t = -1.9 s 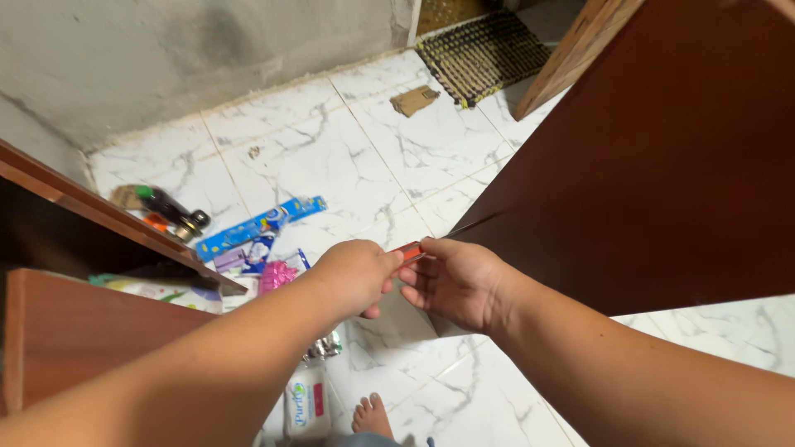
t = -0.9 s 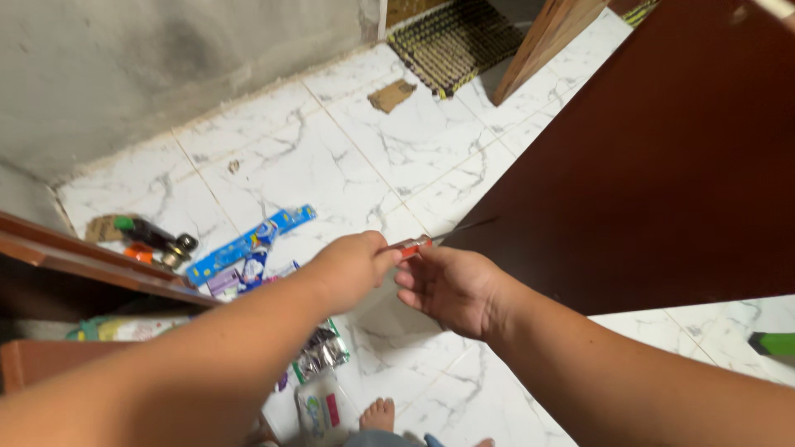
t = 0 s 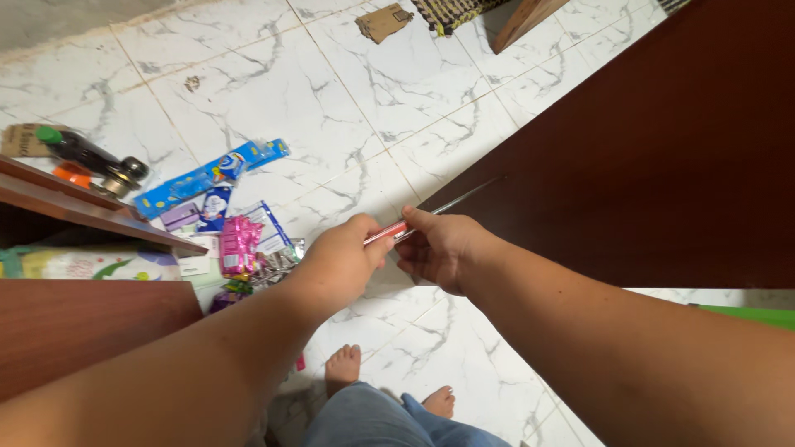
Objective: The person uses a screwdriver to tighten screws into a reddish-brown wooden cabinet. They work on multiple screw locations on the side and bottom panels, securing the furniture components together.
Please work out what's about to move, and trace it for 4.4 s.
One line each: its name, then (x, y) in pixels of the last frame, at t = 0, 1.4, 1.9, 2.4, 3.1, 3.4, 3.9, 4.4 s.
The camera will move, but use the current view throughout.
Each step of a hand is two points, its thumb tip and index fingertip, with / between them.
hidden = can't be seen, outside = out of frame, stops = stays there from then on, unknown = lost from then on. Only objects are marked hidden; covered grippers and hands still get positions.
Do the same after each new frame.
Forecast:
red-handled screwdriver: (410, 225) (425, 228) (425, 228) (457, 216) (492, 221) (476, 233) (484, 216) (492, 219)
left hand: (390, 243)/(381, 240) (395, 233)/(401, 266) (412, 240)/(401, 258) (445, 229)/(445, 243) (480, 230)/(475, 256) (475, 256)/(449, 239) (469, 217)/(463, 245) (484, 222)/(480, 253)
right hand: (406, 210)/(404, 230) (423, 218)/(408, 228) (434, 211)/(419, 225) (445, 211)/(431, 220) (478, 217)/(462, 232) (470, 220)/(457, 235) (487, 212)/(466, 226) (485, 211)/(473, 226)

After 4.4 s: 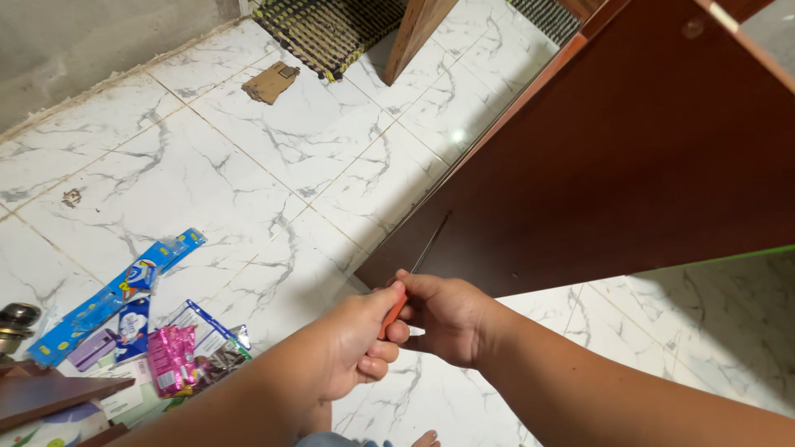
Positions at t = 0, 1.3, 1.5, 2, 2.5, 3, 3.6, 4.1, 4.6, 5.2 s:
red-handled screwdriver: (406, 281) (387, 278) (391, 283) (392, 279) (380, 267) (393, 261) (390, 269) (384, 270) (387, 263) (389, 272)
left hand: (399, 286)/(404, 317) (368, 278)/(371, 303) (370, 284)/(379, 320) (380, 306)/(366, 312) (372, 279)/(351, 284) (381, 266)/(380, 299) (381, 291)/(359, 280) (368, 276)/(369, 301) (380, 283)/(357, 280) (368, 267)/(374, 300)
right hand: (398, 274)/(390, 293) (379, 268)/(372, 293) (376, 272)/(368, 287) (380, 267)/(387, 286) (379, 259)/(376, 268) (381, 259)/(379, 282) (386, 255)/(373, 277) (388, 265)/(372, 274) (386, 253)/(376, 276) (391, 262)/(374, 280)

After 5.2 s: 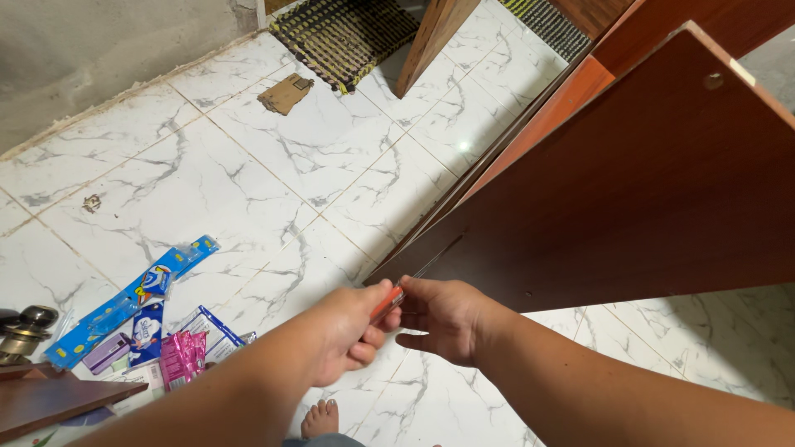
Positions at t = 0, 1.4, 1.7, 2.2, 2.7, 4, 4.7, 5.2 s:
red-handled screwdriver: (402, 288) (424, 298) (414, 299) stops
left hand: (382, 283)/(387, 316) (401, 301)/(420, 323) (416, 309)/(398, 317) (398, 290)/(397, 327) (412, 305)/(415, 330) (401, 310)/(406, 337) (416, 305)/(412, 326) (421, 300)/(415, 330)
right hand: (405, 278)/(387, 296) (413, 280)/(409, 298) (408, 281)/(404, 299) (406, 289)/(406, 304) (412, 289)/(405, 305) (409, 284)/(413, 299) stops

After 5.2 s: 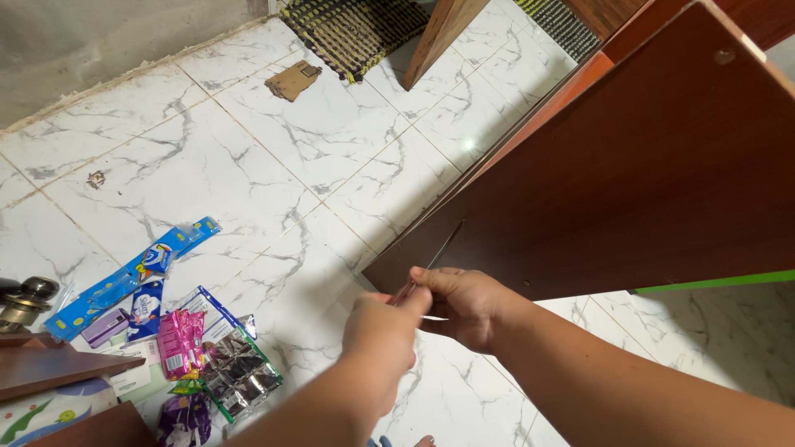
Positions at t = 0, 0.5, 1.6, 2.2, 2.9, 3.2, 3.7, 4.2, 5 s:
red-handled screwdriver: (415, 283) (413, 279) (425, 285) (412, 277) (417, 281) (409, 280) (420, 284) (424, 295) (408, 301)
left hand: (419, 284)/(412, 314) (390, 282)/(412, 317) (425, 291)/(421, 329) (413, 286)/(426, 334) (420, 294)/(424, 335) (413, 295)/(414, 331) (422, 294)/(423, 335) (427, 314)/(415, 351) (400, 326)/(391, 341)
right hand: (415, 267)/(414, 283) (417, 278)/(406, 290) (420, 266)/(416, 282) (466, 228)/(452, 232) (455, 224)/(443, 223) (451, 224)/(448, 225) (456, 224)/(442, 224) (448, 225)/(445, 229) (459, 228)/(452, 229)

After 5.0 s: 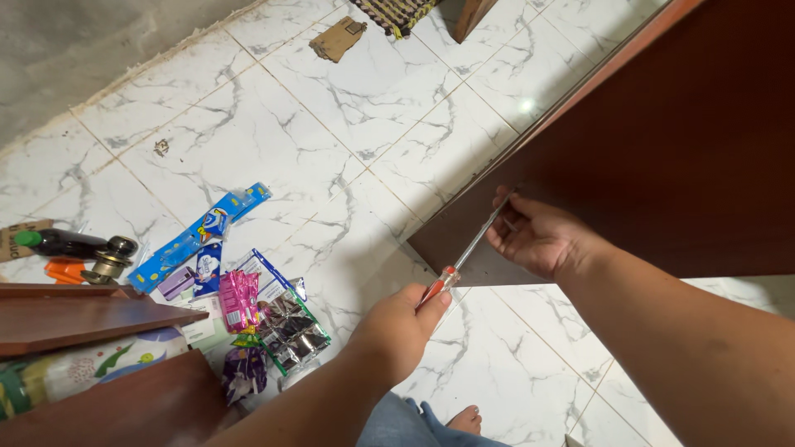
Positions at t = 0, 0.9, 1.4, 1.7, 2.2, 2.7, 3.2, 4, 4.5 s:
red-handled screwdriver: (453, 271) (451, 265) (442, 254) (452, 264) (451, 258) (442, 241) (444, 249) stops
left hand: (444, 298)/(434, 313) (443, 289)/(434, 306) (431, 274)/(419, 288) (434, 281)/(429, 307) (433, 269)/(424, 298) (427, 253)/(408, 270) (431, 272)/(416, 279) (439, 286)/(409, 271) (434, 281)/(409, 280)
right hand: (514, 192)/(506, 193) (520, 192)/(514, 192) (520, 185)/(510, 189) (528, 183)/(518, 188) stops

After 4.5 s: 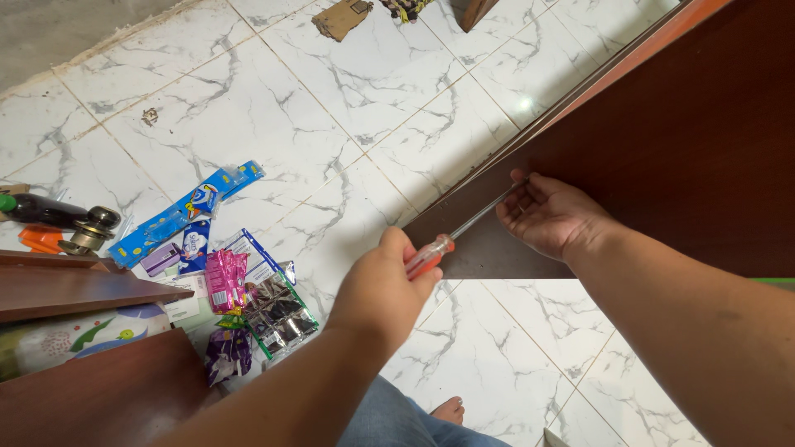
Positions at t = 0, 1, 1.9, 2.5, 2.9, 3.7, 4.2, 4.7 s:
left hand: (437, 270)/(411, 268) (432, 267)/(410, 282) (438, 274)/(414, 273) (429, 275)/(408, 264) (434, 269)/(414, 260) (431, 259)/(418, 286) stops

